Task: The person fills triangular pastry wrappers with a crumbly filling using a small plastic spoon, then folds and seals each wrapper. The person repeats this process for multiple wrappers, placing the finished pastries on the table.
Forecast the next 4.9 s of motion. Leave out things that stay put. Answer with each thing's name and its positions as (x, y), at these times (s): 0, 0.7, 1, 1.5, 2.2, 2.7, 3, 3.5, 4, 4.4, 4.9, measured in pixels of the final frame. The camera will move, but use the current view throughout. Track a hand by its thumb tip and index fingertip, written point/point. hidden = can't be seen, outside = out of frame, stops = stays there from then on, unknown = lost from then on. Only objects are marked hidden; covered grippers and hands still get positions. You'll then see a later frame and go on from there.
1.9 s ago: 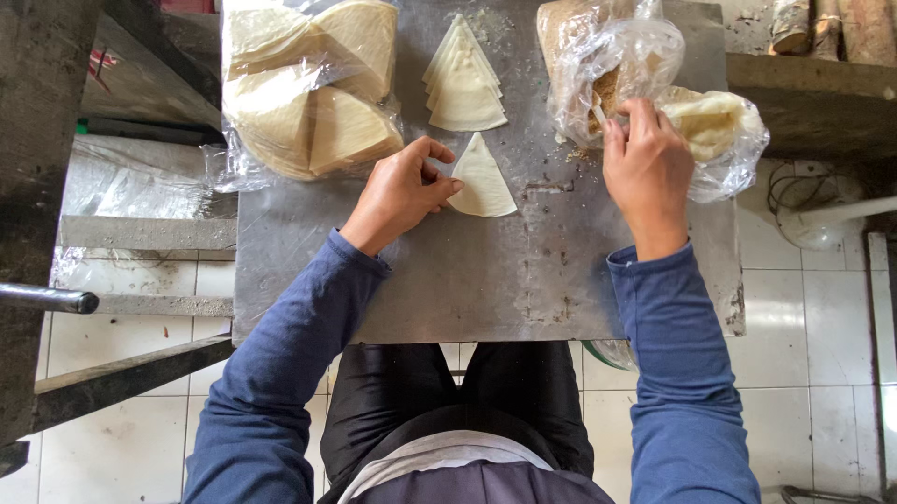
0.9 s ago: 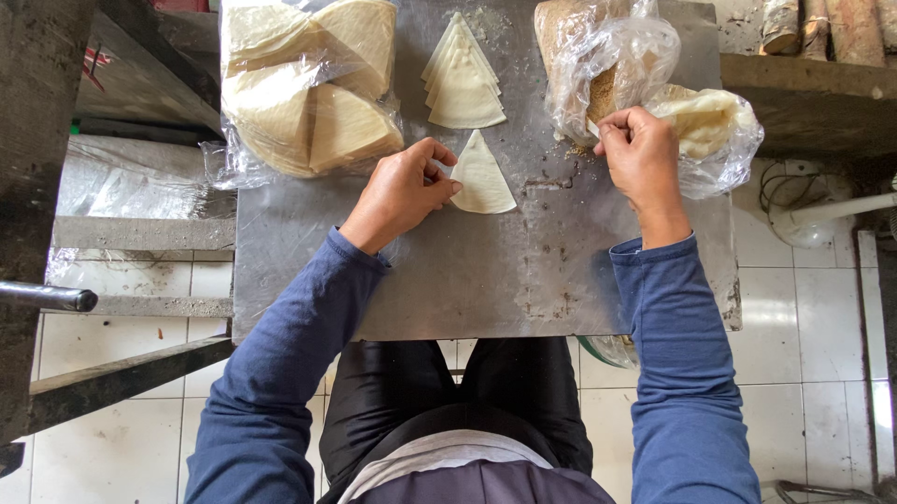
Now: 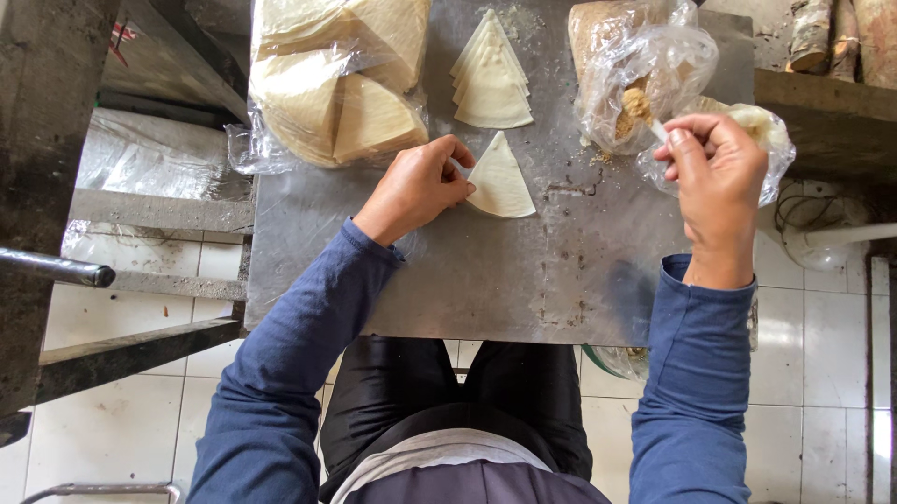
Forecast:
small white plastic spoon: (649, 120) (506, 182) (502, 183) (505, 180) (653, 106) (623, 136) stops
left hand: (470, 187)/(463, 167) (468, 189)/(462, 168) (468, 190)/(462, 169) (469, 189)/(462, 169) (468, 186)/(464, 166) (472, 189)/(472, 172) (478, 194)/(473, 172) (483, 195)/(475, 180) (482, 204)/(487, 193) (482, 214)/(485, 199) (481, 217)/(490, 192)
right hand: (674, 132)/(668, 126) (539, 188)/(530, 179) (535, 202)/(526, 188) (541, 200)/(531, 186) (683, 138)/(683, 129) (563, 199)/(558, 179) (532, 214)/(525, 199) (511, 201)/(506, 188) (506, 210)/(503, 194) (504, 217)/(499, 194) (506, 204)/(503, 190)

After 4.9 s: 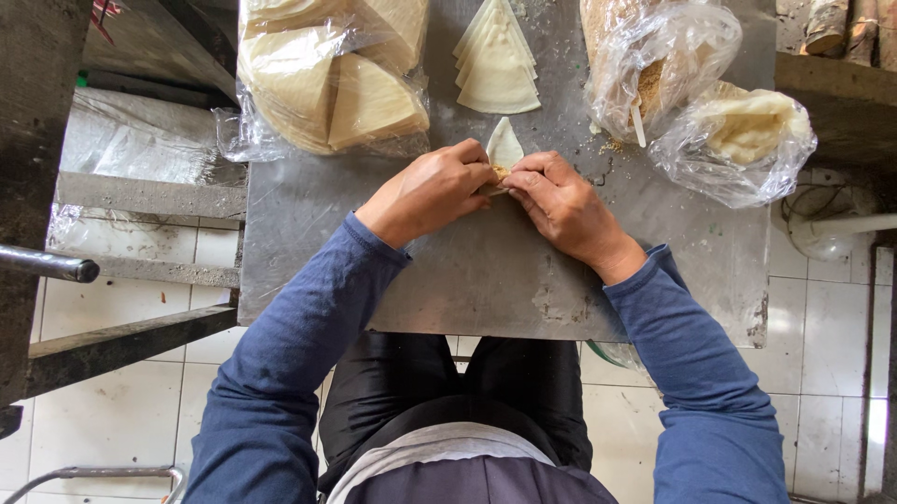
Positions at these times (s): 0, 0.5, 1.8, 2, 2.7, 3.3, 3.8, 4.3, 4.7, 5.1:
triangular pastry wrapper: (502, 164) (502, 161) (501, 158) (501, 160) (500, 153) (502, 148) (501, 146) (497, 154) (504, 137) (514, 131)
left hand: (485, 207)/(495, 181) (481, 202)/(491, 179) (486, 193)/(483, 180) (490, 180)/(481, 173) (488, 167)/(481, 157) (488, 153)/(482, 146) (485, 159)/(479, 152) (472, 152)/(485, 124) (469, 149)/(481, 132) (485, 133)/(489, 104)
right hand: (511, 193)/(509, 178) (508, 191)/(506, 178) (504, 194)/(507, 182) (502, 183)/(507, 169) (499, 177)/(501, 163) (504, 163)/(506, 155) (503, 160)/(507, 151) (499, 184)/(509, 135) (500, 166)/(508, 110) (523, 138)/(529, 122)

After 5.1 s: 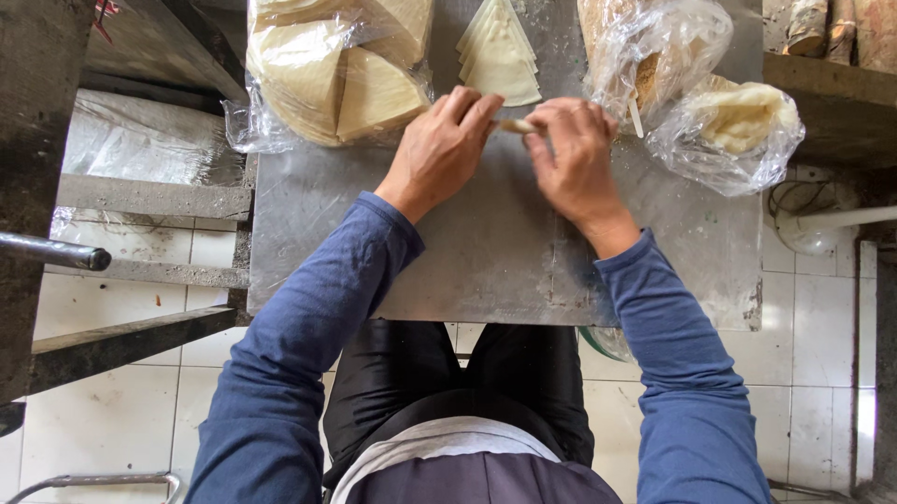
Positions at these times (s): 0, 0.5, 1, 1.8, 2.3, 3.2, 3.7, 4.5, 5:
small white plastic spoon: (635, 115) (635, 115) (635, 115) (635, 115) (635, 115) (635, 115) (635, 115) (637, 103) (664, 99)
triangular pastry wrapper: (517, 126) (777, 322) hidden hidden hidden hidden hidden hidden hidden
triangular pastry wrapper: (500, 73) (500, 73) (500, 73) (500, 73) (497, 59) outside (501, 144) (504, 159) (504, 159)
left hand: (491, 127)/(494, 99) (478, 125)/(487, 105) (477, 120)/(478, 111) (465, 128)/(459, 116) (456, 126)/(458, 111) (455, 121)/(457, 107) (484, 135)/(472, 123) (489, 169)/(481, 135) (486, 172)/(482, 141)
right hand: (527, 132)/(532, 117) (769, 326)/(776, 332) (676, 315)/(687, 315) (589, 171)/(593, 152) (506, 92)/(504, 87) outside (506, 180)/(501, 165) (637, 114)/(655, 107) (672, 109)/(674, 103)

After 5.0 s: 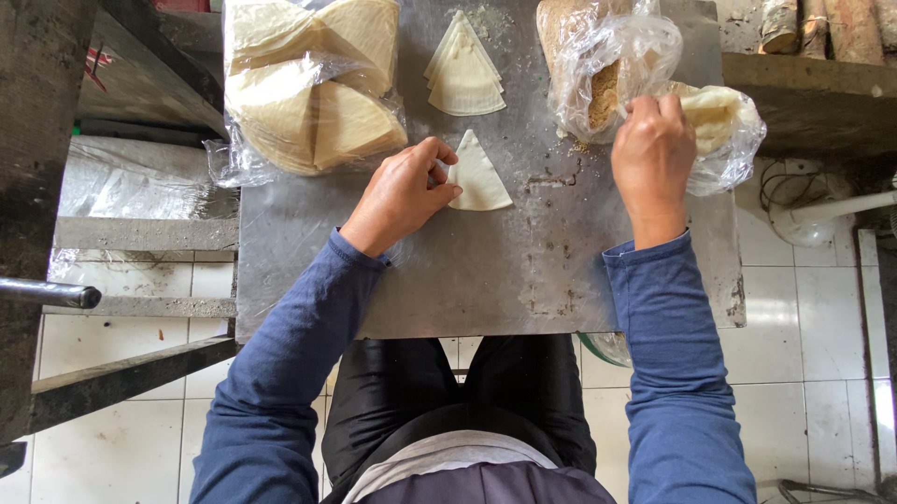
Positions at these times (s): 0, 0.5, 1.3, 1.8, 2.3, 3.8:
small white plastic spoon: (624, 108) (608, 98) (619, 104) (610, 117) (605, 116) (607, 100)
right hand: (632, 117)/(633, 112) (624, 110)/(625, 106) (632, 106)/(625, 101) (625, 115)/(615, 111) (624, 124)/(617, 118) (642, 116)/(633, 116)

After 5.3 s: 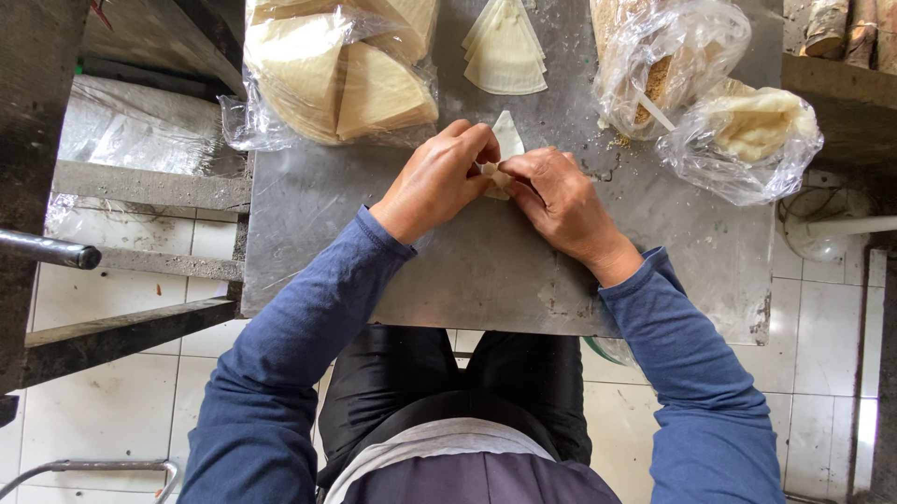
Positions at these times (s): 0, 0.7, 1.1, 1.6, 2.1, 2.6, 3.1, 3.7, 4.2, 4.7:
triangular pastry wrapper: (502, 160) (503, 151) (504, 150) (503, 149) (504, 155) (508, 149) (508, 149) (505, 147) (509, 143) (505, 150)
left hand: (490, 180)/(488, 156) (484, 195)/(490, 179) (487, 189)/(482, 183) (483, 188)/(485, 175) (487, 170)/(489, 166) (495, 177)/(491, 163) (493, 171)/(488, 157) (496, 159)/(487, 149) (490, 145)/(489, 139) (492, 159)/(484, 155)
right hand: (512, 187)/(509, 166) (507, 206)/(506, 183) (511, 190)/(508, 176) (512, 182)/(511, 173) (517, 174)/(515, 162) (507, 181)/(510, 171) (506, 179)/(509, 166) (505, 167)/(509, 157) (509, 159)/(511, 151) (509, 167)/(513, 158)

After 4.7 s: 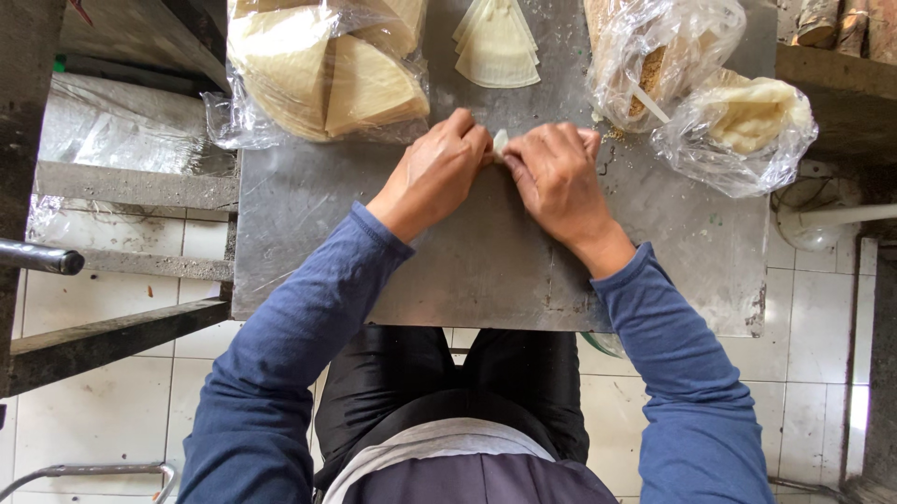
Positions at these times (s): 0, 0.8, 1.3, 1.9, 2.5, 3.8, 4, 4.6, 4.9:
triangular pastry wrapper: (499, 146) (494, 127) (495, 120) hidden hidden hidden hidden hidden hidden
triangular pastry wrapper: (498, 56) (498, 56) (498, 56) (498, 56) (498, 56) outside outside (487, 168) (493, 180)
left hand: (486, 155)/(479, 151) (466, 118)/(468, 92) (472, 116)/(473, 97) (477, 121)/(481, 103) (445, 91)/(451, 57) (433, 78)/(428, 25) (434, 78)/(431, 32) (465, 176)/(454, 144) (460, 187)/(455, 158)
right hand: (504, 163)/(508, 154) (490, 159)/(497, 109) (505, 123)/(501, 103) (752, 345)/(756, 343) (792, 357)/(776, 355) outside outside (491, 207)/(480, 194) (572, 142)/(571, 131)

